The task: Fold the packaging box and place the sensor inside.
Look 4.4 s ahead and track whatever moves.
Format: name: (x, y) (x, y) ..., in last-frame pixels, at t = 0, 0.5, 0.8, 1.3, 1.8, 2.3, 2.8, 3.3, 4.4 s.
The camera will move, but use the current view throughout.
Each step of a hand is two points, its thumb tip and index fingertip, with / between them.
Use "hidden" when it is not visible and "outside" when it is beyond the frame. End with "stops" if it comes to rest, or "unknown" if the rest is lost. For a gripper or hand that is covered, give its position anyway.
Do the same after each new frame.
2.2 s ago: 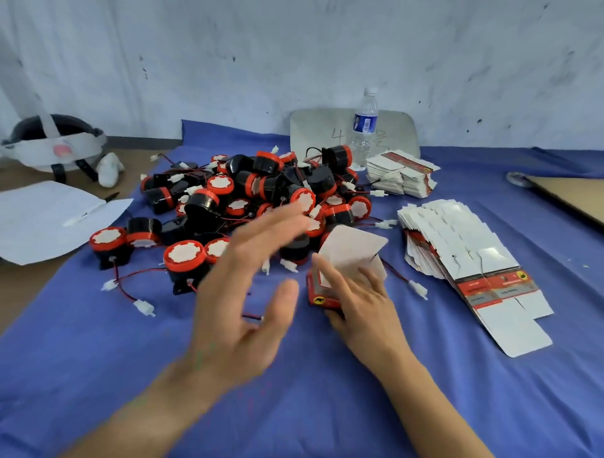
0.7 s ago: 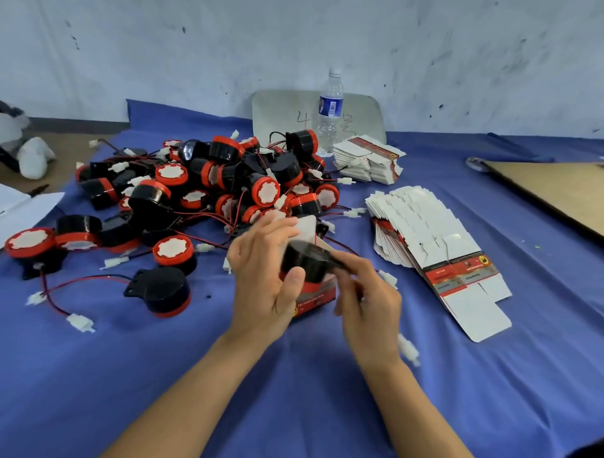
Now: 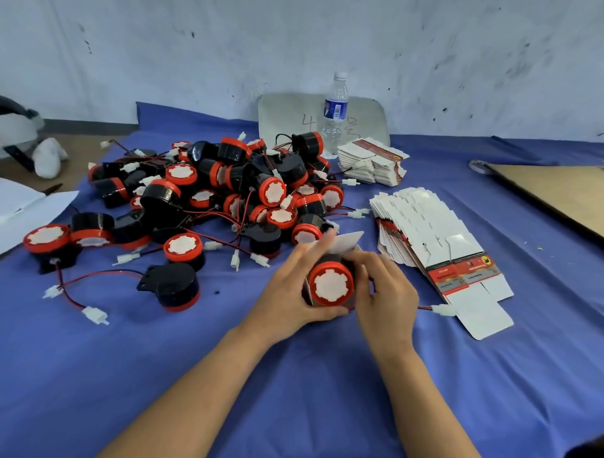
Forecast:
red and white packaging box: (340, 269) (332, 272) (330, 273) (327, 269) (327, 268) (327, 271) (324, 270) (327, 269) (324, 265)
left hand: (350, 307)/(331, 226) (341, 282)/(332, 272) (329, 272)/(325, 280) (330, 278)/(333, 240) (348, 287)/(331, 252) (349, 290)/(340, 241) (337, 287)/(329, 233) (332, 285)/(327, 231) (321, 278)/(332, 275)
right hand: (362, 263)/(347, 257) (392, 260)/(413, 229) (390, 258)/(410, 237) (374, 255)/(383, 241) (368, 253)/(375, 251) (345, 261)/(346, 256) (335, 268)/(328, 239) (336, 258)/(356, 226) (340, 270)/(334, 251)

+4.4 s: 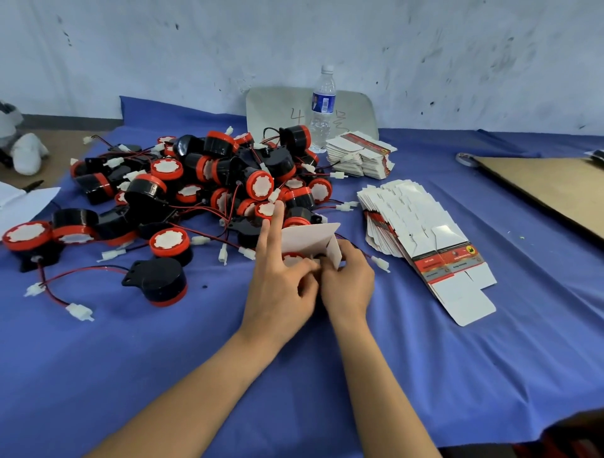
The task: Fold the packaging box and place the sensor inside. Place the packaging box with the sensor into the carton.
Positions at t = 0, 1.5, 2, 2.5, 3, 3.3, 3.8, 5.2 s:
red and white packaging box: (312, 257) (316, 266) (315, 268) (310, 272) (305, 274) (303, 274) (304, 272) hidden
left hand: (309, 270)/(320, 267) (328, 286)/(327, 264) (334, 284)/(323, 272) (326, 288)/(312, 242) (289, 262)/(304, 242) (287, 265)/(301, 248) (290, 270)/(297, 252) (286, 265)/(303, 258)
right hand: (328, 262)/(322, 243) (334, 249)/(318, 248) (324, 245)/(323, 246) (316, 275)/(313, 263) (314, 278)/(307, 256) (312, 284)/(303, 262) (313, 286)/(303, 266) (433, 258)/(449, 248)

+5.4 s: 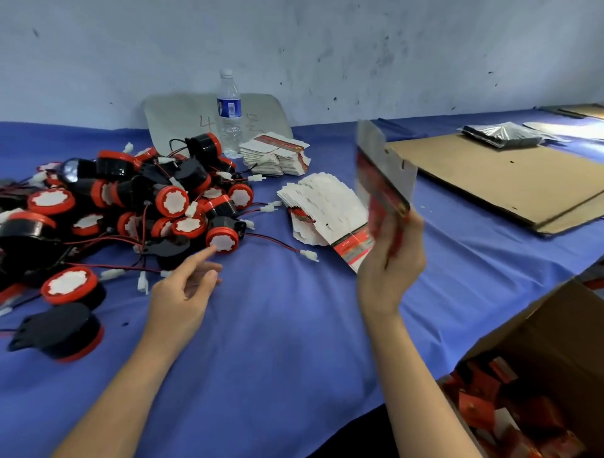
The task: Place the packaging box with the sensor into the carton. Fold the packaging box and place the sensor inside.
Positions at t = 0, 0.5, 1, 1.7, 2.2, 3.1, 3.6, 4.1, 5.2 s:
red and white packaging box: (382, 189) (231, 246) (238, 255) (238, 256) (247, 258) (253, 257) (230, 272) (227, 273) (246, 261)
left hand: (214, 269)/(218, 244) (226, 266)/(194, 228) (244, 273)/(223, 232) (259, 283)/(210, 228) (262, 296)/(226, 241) (261, 277)/(216, 225) (210, 263)/(200, 239) (204, 273)/(200, 247) (261, 287)/(254, 247)
right hand: (396, 219)/(395, 200) (248, 250)/(259, 228) (235, 257)/(259, 216) (268, 244)/(263, 217) (275, 246)/(269, 217) (284, 249)/(276, 217) (268, 255)/(263, 222) (255, 259)/(245, 238) (272, 250)/(263, 218)

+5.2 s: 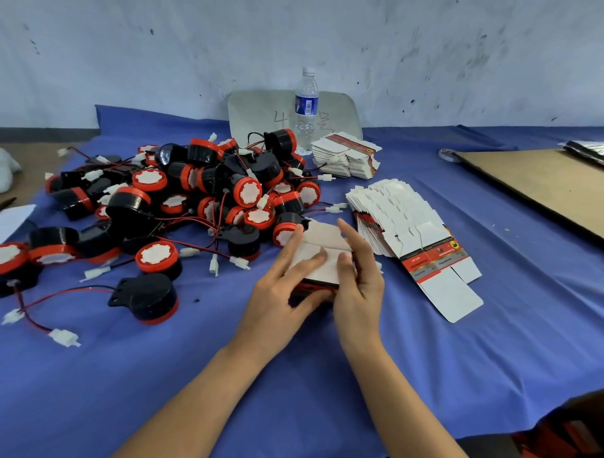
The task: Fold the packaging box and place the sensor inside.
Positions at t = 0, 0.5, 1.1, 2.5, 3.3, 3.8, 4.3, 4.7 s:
red and white packaging box: (317, 262) (314, 261) (302, 265) (308, 266) (292, 286) (291, 289) (297, 292) (304, 301)
red and black wired sensor: (151, 297) (151, 297) (151, 297) (151, 297) hidden hidden (241, 276) (279, 284)
left hand: (327, 290)/(326, 249) (327, 288)/(305, 246) (322, 288)/(280, 224) (338, 295)/(291, 223) (189, 272)/(176, 223) unknown
right hand: (344, 254)/(341, 221) (323, 256)/(334, 235) (300, 263)/(310, 236) (333, 251)/(316, 238) (266, 282)/(299, 280) (254, 285)/(275, 242) (269, 296)/(309, 221) (262, 300)/(293, 247)

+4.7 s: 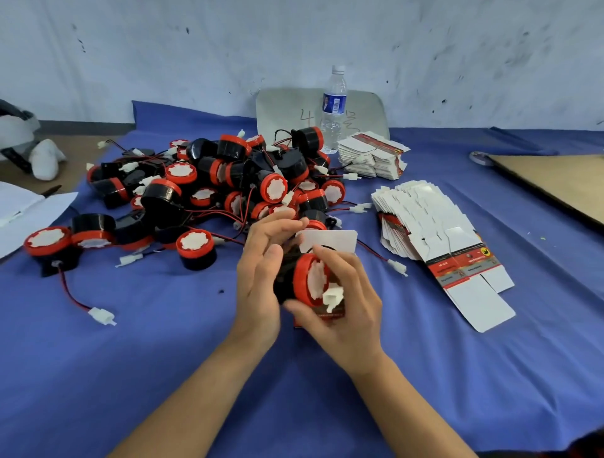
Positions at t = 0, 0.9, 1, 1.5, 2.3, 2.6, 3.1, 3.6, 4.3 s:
red and white packaging box: (328, 297) (325, 272) (324, 270) (326, 259) (323, 260) (321, 260) (321, 260) (326, 262) (327, 263)
red and black wired sensor: (304, 280) (338, 263) (335, 275) (318, 265) (315, 257) (317, 256) (318, 261) stops
left hand: (283, 241)/(306, 222) (339, 301)/(324, 238) (338, 298)/(319, 234) (323, 279)/(328, 262) (313, 274)/(326, 263) (314, 274)/(327, 262) (317, 274)/(332, 248) (321, 278)/(313, 231) (320, 278)/(311, 233)
right hand: (287, 294)/(319, 243) (323, 267)/(332, 243) (317, 267)/(319, 258) (333, 275)/(330, 255) (351, 243)/(353, 231) (347, 244)/(352, 241) (335, 246)/(334, 249) (336, 253)/(330, 250) (342, 252)/(334, 255)

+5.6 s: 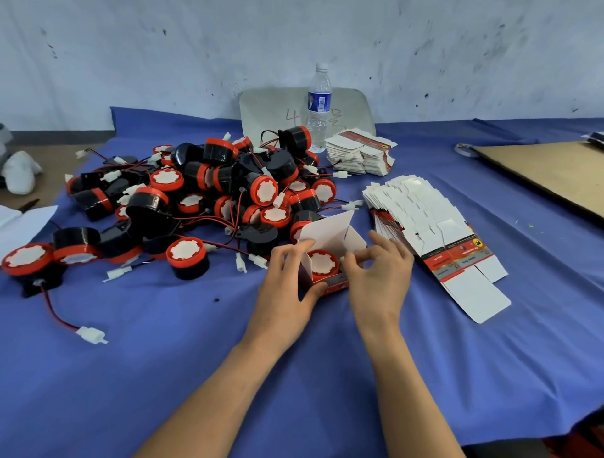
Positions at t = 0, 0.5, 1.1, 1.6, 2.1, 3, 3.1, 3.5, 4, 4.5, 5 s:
red and white packaging box: (327, 263) (331, 265) (321, 265) (320, 266) (324, 263) (318, 264) (318, 265) (317, 267) (320, 266) (330, 285) (334, 285)
red and black wired sensor: (322, 264) (328, 267) (314, 260) (314, 260) (313, 259) (309, 262) (309, 263) (305, 267) (309, 270) (322, 281) hidden
left hand: (325, 283)/(314, 240) (335, 287)/(321, 241) (307, 272)/(302, 223) (306, 270)/(296, 224) (321, 283)/(337, 255) (343, 285)/(345, 264) (342, 284)/(345, 262) (336, 290)/(339, 269) (322, 291)/(335, 252) (325, 240)/(320, 237) (337, 249)/(342, 252)
right hand: (353, 254)/(349, 259) (352, 260)/(350, 262) (333, 273)/(331, 249) (331, 272)/(329, 258) (345, 258)/(350, 247) (344, 267)/(342, 251) (346, 268)/(342, 251) (346, 271)/(339, 257) (347, 263)/(339, 250) (350, 257)/(344, 260) (350, 262)/(341, 263)

